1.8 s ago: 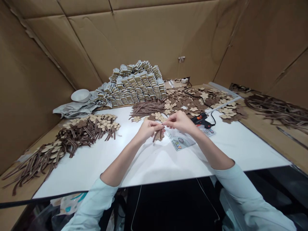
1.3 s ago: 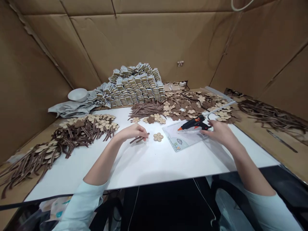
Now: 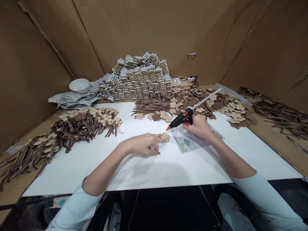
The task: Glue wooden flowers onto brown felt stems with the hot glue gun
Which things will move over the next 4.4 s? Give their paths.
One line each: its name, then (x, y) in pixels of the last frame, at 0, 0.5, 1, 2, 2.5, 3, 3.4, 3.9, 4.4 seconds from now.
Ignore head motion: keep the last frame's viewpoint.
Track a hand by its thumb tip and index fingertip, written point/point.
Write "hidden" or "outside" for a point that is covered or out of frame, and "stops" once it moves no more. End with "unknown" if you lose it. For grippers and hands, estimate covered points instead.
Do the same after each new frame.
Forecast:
black and orange hot glue gun: (182, 119) (180, 122) (179, 122) (178, 123) (178, 123) (203, 115) (202, 124) stops
brown felt stem: (153, 149) (153, 147) (154, 154) (154, 154) (154, 154) (154, 155) (145, 148) (154, 139) (158, 144)
left hand: (156, 154)/(158, 159) (157, 152)/(158, 156) (157, 161)/(159, 162) (157, 161)/(159, 162) (157, 162)/(159, 163) (157, 161)/(159, 162) (159, 147)/(160, 150) (164, 132)/(162, 135) (168, 138)/(168, 140)
right hand: (184, 124)/(188, 123) (185, 127)/(188, 126) (184, 127)/(187, 125) (183, 128)/(186, 125) (184, 127)/(187, 124) (204, 120)/(210, 120) (200, 129)/(206, 133) (212, 132)/(219, 124) (164, 133)/(165, 136)

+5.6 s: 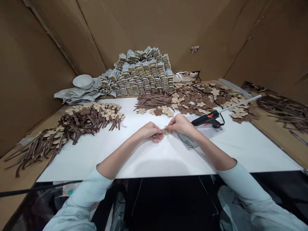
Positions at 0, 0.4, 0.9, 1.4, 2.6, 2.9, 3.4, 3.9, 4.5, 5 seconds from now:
tan wooden flower: (167, 131) (167, 131) (167, 130) (166, 131) (164, 124) stops
brown felt stem: (158, 135) (157, 135) (157, 136) (157, 135) (158, 130) (157, 131) (157, 130) (153, 130) stops
left hand: (167, 132)/(163, 137) (167, 132)/(161, 137) (167, 133)/(159, 138) (165, 138)/(161, 138) (158, 131)/(159, 130) (158, 126)/(157, 128) (159, 124)/(157, 127) (160, 129)/(157, 123) (160, 129)/(159, 130) (158, 129)/(158, 130)
right hand: (168, 128)/(168, 131) (167, 129)/(169, 132) (170, 130)/(171, 132) (168, 129)/(167, 129) (164, 124)/(169, 115) (163, 125)/(168, 116) (163, 125)/(168, 117) (164, 123)/(172, 119) stops

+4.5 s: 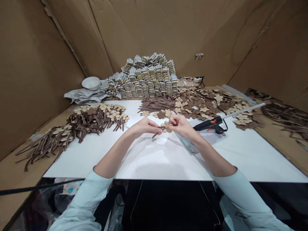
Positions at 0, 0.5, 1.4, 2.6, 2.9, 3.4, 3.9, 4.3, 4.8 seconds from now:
tan wooden flower: (166, 126) (166, 127) (164, 126) (165, 128) (165, 128) (165, 129) (146, 116) hidden hidden
brown felt stem: (156, 134) (156, 134) (154, 131) (156, 134) (157, 133) (155, 134) (142, 123) hidden hidden
left hand: (163, 132)/(162, 133) (161, 132)/(161, 133) (164, 125)/(162, 128) (162, 133)/(163, 128) (167, 128)/(165, 130) (165, 128)/(163, 130) (146, 114)/(146, 117) (120, 111)/(121, 108) (146, 115)/(146, 115)
right hand: (167, 127)/(176, 123) (166, 128)/(177, 123) (164, 125)/(166, 119) (165, 128)/(172, 119) (164, 129)/(170, 121) (163, 130)/(167, 122) (166, 132)/(161, 126) (164, 122)/(161, 122) (161, 117)/(159, 119)

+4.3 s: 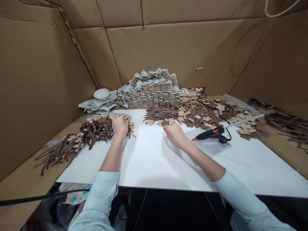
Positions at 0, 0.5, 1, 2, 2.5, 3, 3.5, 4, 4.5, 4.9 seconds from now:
brown felt stem: hidden hidden hidden hidden (171, 127) (167, 127) (172, 129) (177, 131) (171, 132) (174, 135)
left hand: (127, 120)/(128, 117) (151, 124)/(150, 124) (162, 125)/(163, 124) (158, 115)/(160, 116) (171, 117)/(171, 118) (168, 122)/(167, 125) (166, 122)/(166, 125) (175, 127)/(176, 124) (174, 126)/(173, 127) (178, 126)/(174, 128)
right hand: (168, 131)/(165, 131) (165, 125)/(163, 127) (173, 142)/(169, 137) (182, 136)/(179, 138) (172, 124)/(170, 122) (173, 124)/(173, 122) (174, 126)/(174, 129) (174, 126)/(174, 128) (172, 129)/(175, 125) (171, 130)/(176, 126)

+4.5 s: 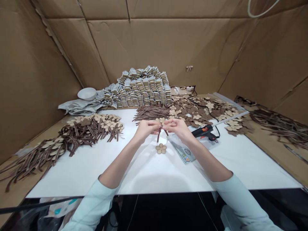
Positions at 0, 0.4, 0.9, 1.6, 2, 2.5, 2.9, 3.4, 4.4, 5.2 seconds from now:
brown felt stem: (160, 133) (164, 136) (162, 135) (159, 136) (162, 135) (163, 137) (161, 137) (161, 136) (145, 162) (143, 164)
clear plastic sheet with printed label: (186, 150) (186, 150) (186, 150) (186, 150) (186, 150) (186, 150) (186, 150) (186, 150) (186, 150) (188, 139)
left hand: (163, 126)/(162, 127) (166, 127)/(164, 129) (163, 122)/(160, 128) (165, 126)/(162, 129) (164, 123)/(163, 128) (165, 127)/(163, 128) (164, 127)/(163, 130) (164, 127)/(162, 129) (157, 164)/(157, 164) (158, 166)/(158, 165)
right hand: (161, 130)/(165, 125) (160, 130)/(165, 126) (161, 133)/(163, 128) (159, 130)/(160, 129) (161, 128)/(162, 130) (161, 129)/(160, 132) (161, 132)/(161, 134) (162, 132)/(163, 135) unknown

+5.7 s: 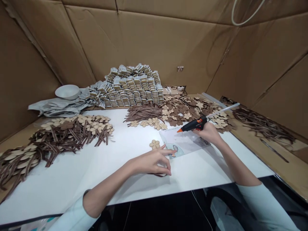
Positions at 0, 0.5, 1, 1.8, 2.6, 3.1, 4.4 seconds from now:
black and orange hot glue gun: (193, 125) (180, 121) (173, 129) (175, 127) (174, 130) stops
brown felt stem: (160, 174) (135, 163) (135, 161) (144, 161) (135, 166) stops
left hand: (172, 176)/(172, 177) (150, 165)/(149, 165) (146, 162)/(147, 163) (152, 163)/(152, 165) (148, 169)/(148, 170) stops
right hand: (194, 130)/(195, 131) (182, 126)/(183, 122) (177, 133)/(177, 131) (177, 133)/(178, 131) (177, 135)/(177, 134) stops

